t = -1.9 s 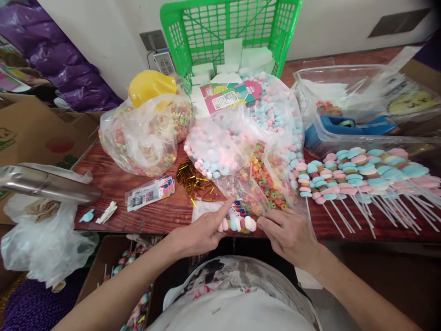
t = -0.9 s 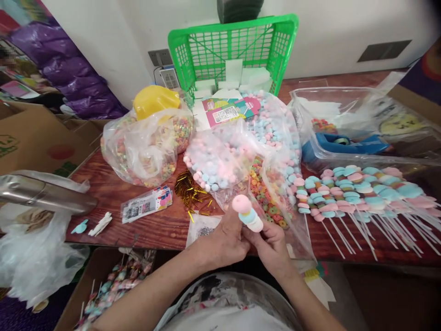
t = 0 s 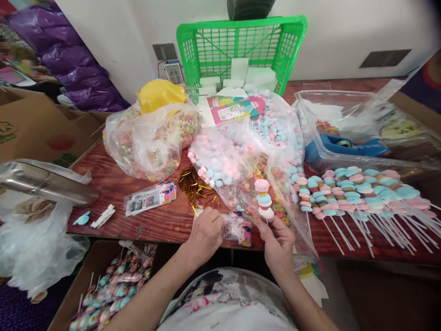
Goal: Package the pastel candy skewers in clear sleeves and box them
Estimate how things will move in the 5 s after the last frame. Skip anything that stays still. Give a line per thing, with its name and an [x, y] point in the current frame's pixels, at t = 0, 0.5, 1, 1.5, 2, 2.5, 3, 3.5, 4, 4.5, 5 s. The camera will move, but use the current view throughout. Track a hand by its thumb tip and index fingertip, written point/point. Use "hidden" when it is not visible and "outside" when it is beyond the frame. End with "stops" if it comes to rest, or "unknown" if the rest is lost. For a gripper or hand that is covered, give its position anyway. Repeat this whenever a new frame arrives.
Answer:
pink-tipped pastel candy skewer: [264, 201] [257, 204] [262, 209] [246, 213] [246, 209] [274, 205] [285, 235] [279, 237] [272, 241] [257, 233] [252, 232]
left hand: [219, 223]/[221, 233] [223, 226]/[221, 235] [221, 228]/[217, 233] [214, 227]/[215, 234] [225, 230]/[226, 231] [224, 228]/[226, 229] [226, 228]/[225, 232] [229, 231]/[228, 233] [229, 233]/[229, 235] [233, 239]/[233, 216] [253, 242]/[246, 233]
right hand: [258, 222]/[256, 212] [251, 225]/[250, 213] [249, 228]/[251, 217] [245, 233]/[241, 223] [247, 229]/[243, 227] [276, 226]/[271, 215] [312, 250]/[303, 244] [308, 245]/[298, 243] [313, 249]/[294, 244] [292, 238]/[279, 239] [291, 236]/[276, 239]

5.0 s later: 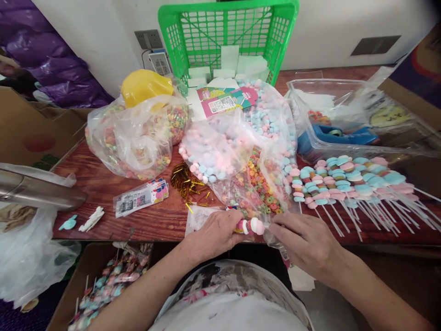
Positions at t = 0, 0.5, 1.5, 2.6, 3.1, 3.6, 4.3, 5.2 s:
pink-tipped pastel candy skewer: [246, 226] [235, 229] [230, 234] [231, 216] [224, 215] [213, 226] [210, 218] [212, 224]
clear printed candy sleeve: [236, 226] [234, 230] [228, 234] [226, 218] [222, 216] [216, 218] [208, 219] [213, 223]
left hand: [247, 236]/[241, 227] [241, 245]/[240, 215] [226, 238]/[227, 235] [224, 226]/[229, 216] [234, 230]/[231, 216] unknown
right hand: [284, 229]/[269, 233] [252, 227]/[246, 235] [255, 228]/[247, 233] [255, 207]/[240, 203] [239, 204]/[221, 199] [224, 215]/[201, 200] [238, 202]/[242, 213] [240, 215]/[236, 224]

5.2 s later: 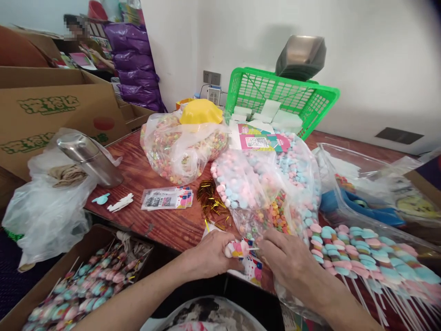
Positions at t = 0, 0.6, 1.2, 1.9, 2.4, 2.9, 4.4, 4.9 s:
pink-tipped pastel candy skewer: [236, 249] [236, 254] [234, 255] [239, 251] [246, 278] [241, 261] [210, 284] [190, 299]
clear printed candy sleeve: [234, 249] [235, 254] [234, 255] [237, 251] [242, 279] [240, 261] [209, 286] [188, 301]
left hand: [241, 269]/[238, 257] [228, 254]/[231, 251] [231, 259]/[230, 260] [248, 271]/[247, 253] outside/[239, 304] [254, 289]/[248, 278] [230, 269]/[225, 282] [213, 281]/[203, 292]
right hand: [269, 251]/[263, 259] [274, 259]/[265, 263] [261, 256]/[254, 260] [267, 243]/[274, 257] [276, 245]/[278, 255] [265, 244]/[274, 259] [234, 249]/[234, 255] [220, 269]/[212, 273]

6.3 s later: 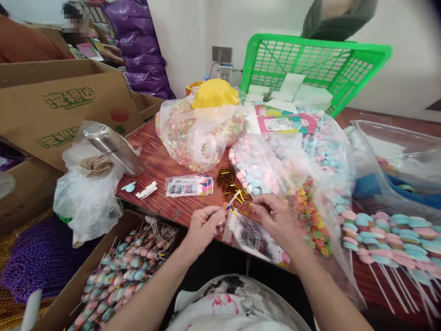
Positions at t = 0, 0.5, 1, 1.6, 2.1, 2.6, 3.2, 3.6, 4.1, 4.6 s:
pink-tipped pastel candy skewer: [219, 221] [208, 222] [217, 216] [212, 216] [227, 222] [274, 253] [279, 248] [277, 242] [275, 241] [271, 242]
clear printed candy sleeve: [219, 221] [208, 222] [217, 216] [212, 216] [240, 233] [274, 253] [279, 248] [277, 242] [275, 241] [276, 245]
gold twist tie: [239, 211] [229, 208] [237, 211] [235, 207] [231, 212] [291, 255] [291, 244] [285, 240] stops
left hand: [227, 212]/[227, 220] [217, 212]/[217, 218] [226, 210]/[225, 215] [214, 212]/[216, 221] [236, 223]/[238, 234] [287, 254]/[287, 259] [288, 240]/[284, 253] [284, 236]/[282, 247] [280, 242]/[280, 251] [273, 248]/[269, 267]
right hand: [252, 206]/[249, 210] [240, 210]/[235, 213] [243, 208]/[241, 211] [243, 206]/[241, 211] [243, 227]/[225, 220] [286, 256]/[270, 229] [290, 254]/[291, 238] [293, 250]/[282, 246] [291, 251]/[283, 244] [275, 253]/[273, 256]

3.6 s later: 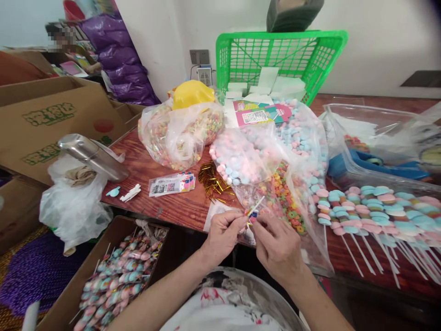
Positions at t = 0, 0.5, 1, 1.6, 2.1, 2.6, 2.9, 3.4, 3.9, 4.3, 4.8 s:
pink-tipped pastel candy skewer: [245, 224] [245, 225] [238, 225] [244, 233] [257, 264] [258, 256] [263, 248] [266, 241] [254, 242] [241, 223] [242, 222]
clear printed candy sleeve: [245, 224] [245, 225] [245, 228] [244, 233] [255, 266] [257, 257] [263, 250] [254, 239] [246, 229] [241, 223] [242, 222]
gold twist tie: [249, 221] [248, 221] [247, 222] [246, 223] [279, 246] [268, 234] [266, 241] [256, 249] [254, 241] [260, 220] [239, 217]
left hand: [249, 218]/[250, 229] [248, 224]/[250, 233] [240, 230]/[237, 247] [249, 230]/[247, 244] [274, 255]/[267, 265] [271, 233]/[268, 246] [271, 237]/[264, 253] [272, 240]/[267, 245] [261, 243]/[255, 254] [246, 218]/[248, 228] [245, 219]/[249, 227]
right hand: [259, 229]/[250, 227] [258, 231]/[252, 226] [242, 234]/[240, 237] [249, 234]/[251, 243] [292, 247]/[283, 254] [278, 239]/[269, 236] [278, 242]/[271, 242] [272, 245]/[264, 244] [266, 236]/[259, 241] [267, 224]/[259, 215] [251, 223]/[242, 220]

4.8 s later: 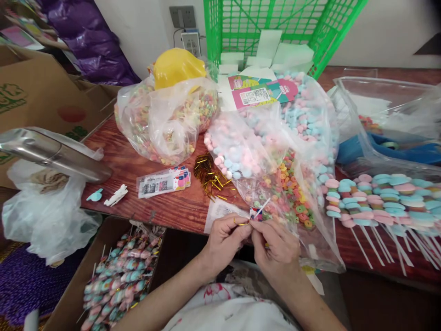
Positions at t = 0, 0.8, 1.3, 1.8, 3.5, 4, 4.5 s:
pink-tipped pastel candy skewer: [248, 228] [241, 276] [227, 294] [258, 212] hidden hidden hidden
clear printed candy sleeve: [248, 228] [240, 277] [225, 292] [258, 212] hidden hidden hidden
gold twist tie: [245, 224] [261, 258] [261, 230] [260, 198] hidden hidden hidden
blue-tipped pastel candy skewer: outside outside outside outside outside [405, 210] [344, 215]
clear printed candy sleeve: [226, 213] [226, 213] [226, 213] [226, 213] [226, 213] [241, 224] [231, 209]
left hand: [253, 226]/[257, 233] [268, 278]/[260, 275] [250, 319]/[251, 304] [256, 212]/[255, 198] [243, 236]/[258, 229] [245, 238]/[260, 233] [235, 221]/[242, 211]
right hand: [258, 229]/[248, 226] [275, 272]/[270, 279] [268, 314]/[251, 301] [272, 205]/[268, 217] outside unknown

